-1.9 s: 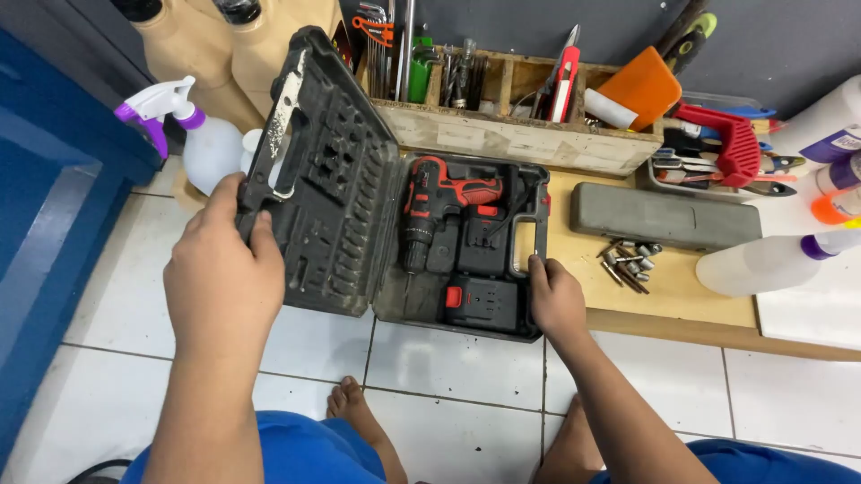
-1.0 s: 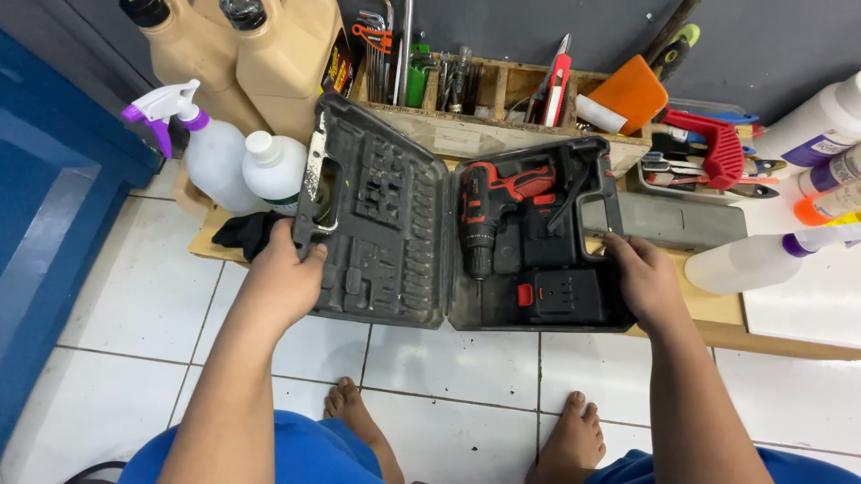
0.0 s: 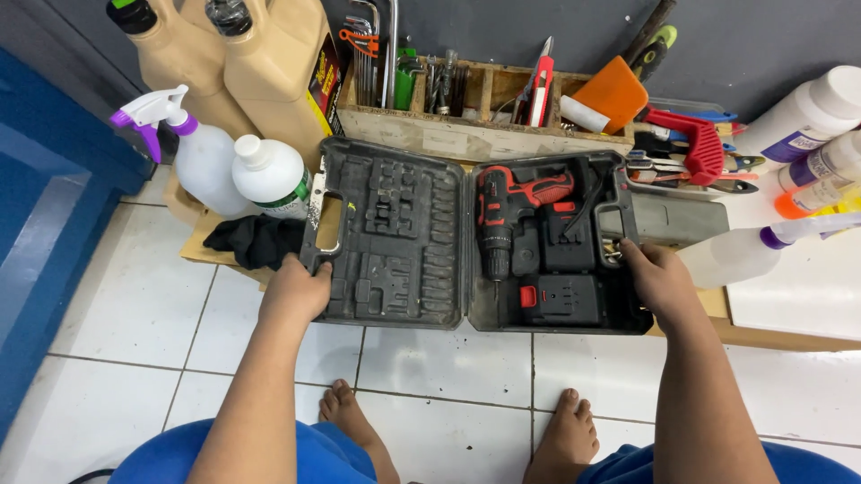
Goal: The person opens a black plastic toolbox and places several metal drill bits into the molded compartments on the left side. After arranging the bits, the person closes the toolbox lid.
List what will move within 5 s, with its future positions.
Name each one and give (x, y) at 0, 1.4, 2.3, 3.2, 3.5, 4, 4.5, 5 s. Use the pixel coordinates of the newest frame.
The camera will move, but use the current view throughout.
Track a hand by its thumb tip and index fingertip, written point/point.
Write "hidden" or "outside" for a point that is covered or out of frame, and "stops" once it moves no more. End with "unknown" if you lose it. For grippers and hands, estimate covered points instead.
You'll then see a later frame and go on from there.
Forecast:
black plastic toolbox with drill: (467, 243) (456, 247) (436, 255) (441, 250) (471, 245) (473, 249) (466, 247) (466, 247)
handful of metal bits and sockets: (612, 250) (612, 250) (627, 244) hidden hidden hidden (630, 256) (648, 251)
left hand: (324, 265)/(297, 261) (637, 330)/(611, 304) (586, 302)/(574, 288) (575, 292)/(568, 282) (665, 314)/(653, 299) (655, 316)/(646, 305) (670, 380)/(675, 359) (663, 380)/(673, 369)
right hand: (624, 246)/(626, 263) (624, 274)/(637, 240) (611, 246)/(628, 225) (600, 259)/(607, 243) (617, 252)/(628, 250) (630, 257)/(628, 250) (624, 247)/(633, 238) (657, 238)/(657, 235)

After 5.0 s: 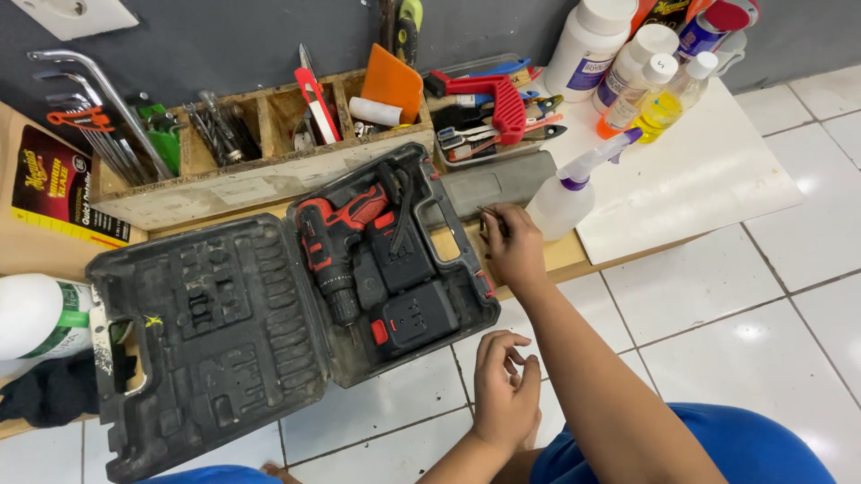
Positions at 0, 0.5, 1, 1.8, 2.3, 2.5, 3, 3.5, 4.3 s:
handful of metal bits and sockets: (494, 226) (499, 192) (297, 280) (261, 309) (271, 303) stops
left hand: (527, 361)/(530, 349) (495, 333)/(505, 341) (260, 284)/(270, 264) (193, 340)/(185, 322) (416, 322)/(434, 321) (523, 379)/(534, 393) (489, 302)/(487, 300) (495, 283)/(495, 281) (497, 298)/(499, 294)
right hand: (486, 216)/(487, 212) (479, 177)/(476, 178) (267, 266)/(269, 259) (246, 303)/(238, 277) (477, 239)/(469, 221) (499, 252)/(496, 239) (471, 261)/(466, 232) (485, 248)/(471, 241) (494, 247)/(496, 241)

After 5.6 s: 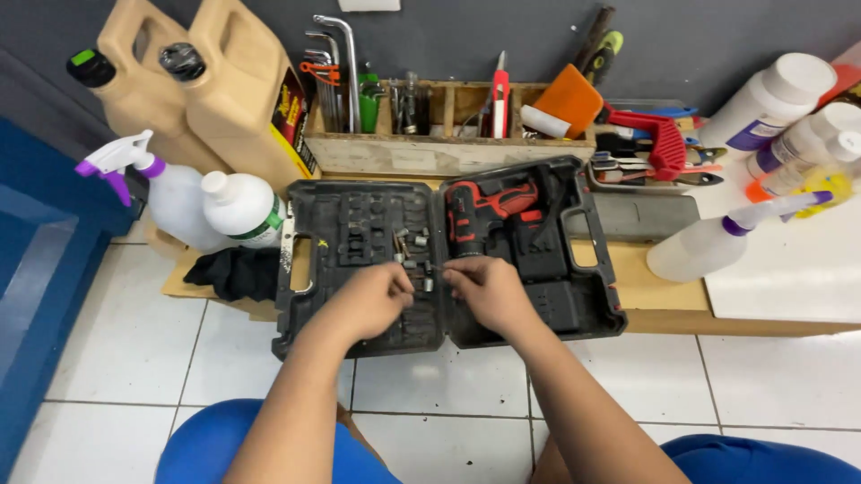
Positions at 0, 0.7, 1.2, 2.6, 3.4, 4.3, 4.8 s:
small bunch of dark drill bits: (448, 273) (415, 257) hidden hidden hidden hidden hidden
rusty metal bit: hidden hidden hidden hidden (381, 283) (403, 290) (397, 260)
left hand: (401, 295)/(410, 294) (414, 266)/(412, 249) (439, 240)/(432, 223) (386, 283)/(382, 273) (353, 245)/(357, 234) (386, 292)/(393, 287) (378, 265)/(386, 262)
right hand: (448, 275)/(445, 268) (420, 258)/(418, 254) (540, 122)/(557, 103) (414, 268)/(408, 266) (407, 274)/(404, 258) (419, 248)/(414, 237) (413, 246)/(401, 251)

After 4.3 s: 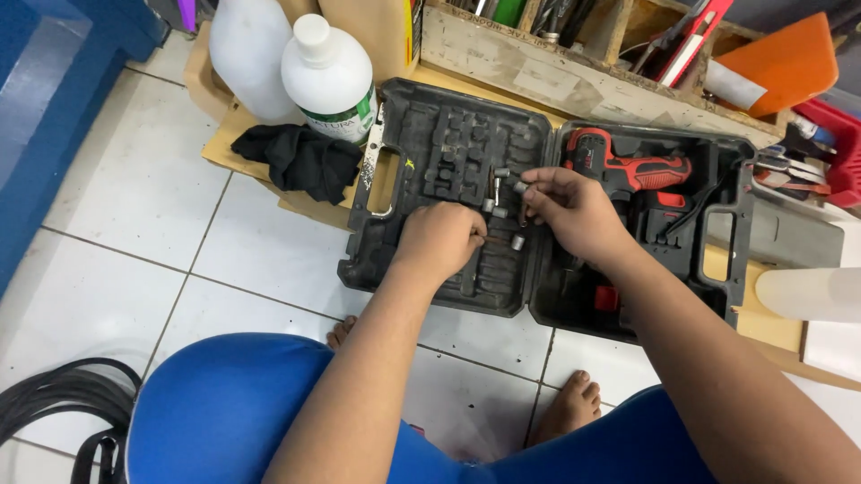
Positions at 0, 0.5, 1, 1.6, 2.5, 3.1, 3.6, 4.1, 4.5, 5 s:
rusty metal bit: (495, 241) (507, 207) (488, 229) (488, 278) (488, 274) (492, 278) stops
short dark metal bit: hidden hidden hidden hidden hidden (479, 253) (492, 264) (495, 265) stops
left hand: (477, 238)/(482, 233) (489, 209)/(494, 205) (498, 241)/(498, 229) (483, 271)/(484, 263) (477, 265)/(476, 268) (479, 259)/(480, 254) (484, 259)/(482, 258) (486, 258)/(482, 258) (487, 258)/(482, 253) (466, 227)/(477, 220)
right hand: (527, 196)/(522, 180) (530, 195)/(512, 196) (494, 233)/(495, 229) (496, 281)/(492, 276) (497, 275)/(498, 262) (485, 272)/(478, 260) (502, 265)/(499, 258) (504, 264)/(503, 259) (500, 261)/(500, 253) (514, 248)/(509, 235)

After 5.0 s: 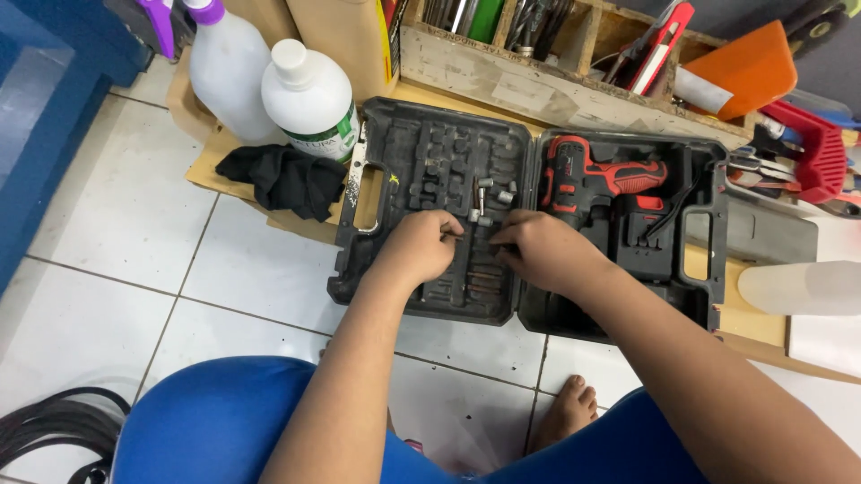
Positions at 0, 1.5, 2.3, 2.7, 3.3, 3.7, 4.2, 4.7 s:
short dark metal bit: hidden (480, 261) (458, 227) (484, 257) (482, 255) (475, 251) (484, 263) (484, 261)
left hand: (451, 237)/(462, 229) (471, 257)/(474, 244) (461, 235)/(462, 220) (475, 254)/(473, 242) (478, 254)/(475, 242) (480, 254)/(478, 243) (481, 272)/(475, 257) (481, 269)/(476, 255)
right hand: (500, 255)/(494, 242) (498, 269)/(499, 263) (480, 263)/(475, 251) (494, 262)/(500, 253) (494, 265)/(498, 257) (492, 263)/(496, 254) (490, 282)/(497, 254) (493, 279)/(498, 250)

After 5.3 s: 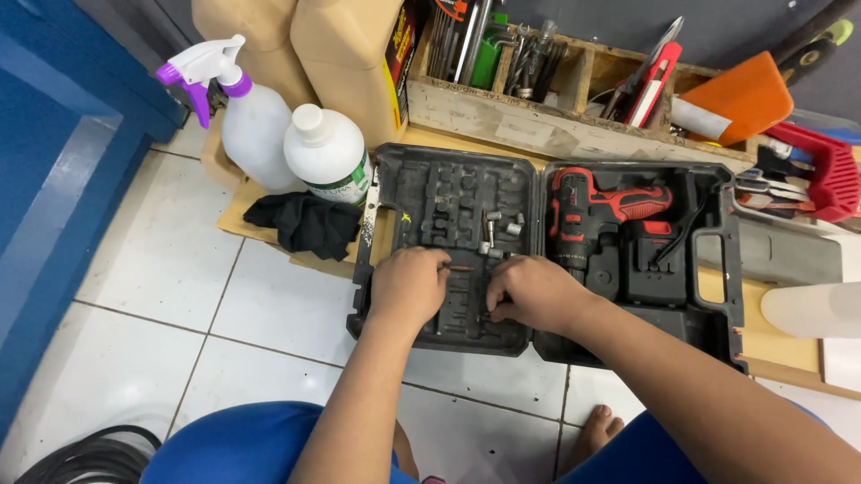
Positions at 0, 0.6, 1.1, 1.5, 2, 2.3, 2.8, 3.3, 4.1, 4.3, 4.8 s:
thin copper-brown bit: (457, 268) (462, 268) (462, 266) (469, 265) (472, 265) (479, 267) (495, 269) stops
left hand: (442, 269)/(446, 262) (449, 268)/(449, 272) (448, 265)/(449, 270) (454, 264)/(456, 266) (455, 264)/(459, 267) (459, 266)/(462, 269) (478, 269)/(480, 262) (500, 263)/(496, 255) (501, 262)/(495, 260) (493, 263)/(496, 264) (496, 270)/(492, 259)
right hand: (491, 317)/(493, 309) (494, 273)/(494, 271) (500, 283)/(499, 279) (501, 286)/(509, 270) (508, 284)/(503, 269) (508, 282)/(506, 268) (519, 279)/(517, 267) (510, 257)/(512, 241) (515, 268)/(513, 246) stops

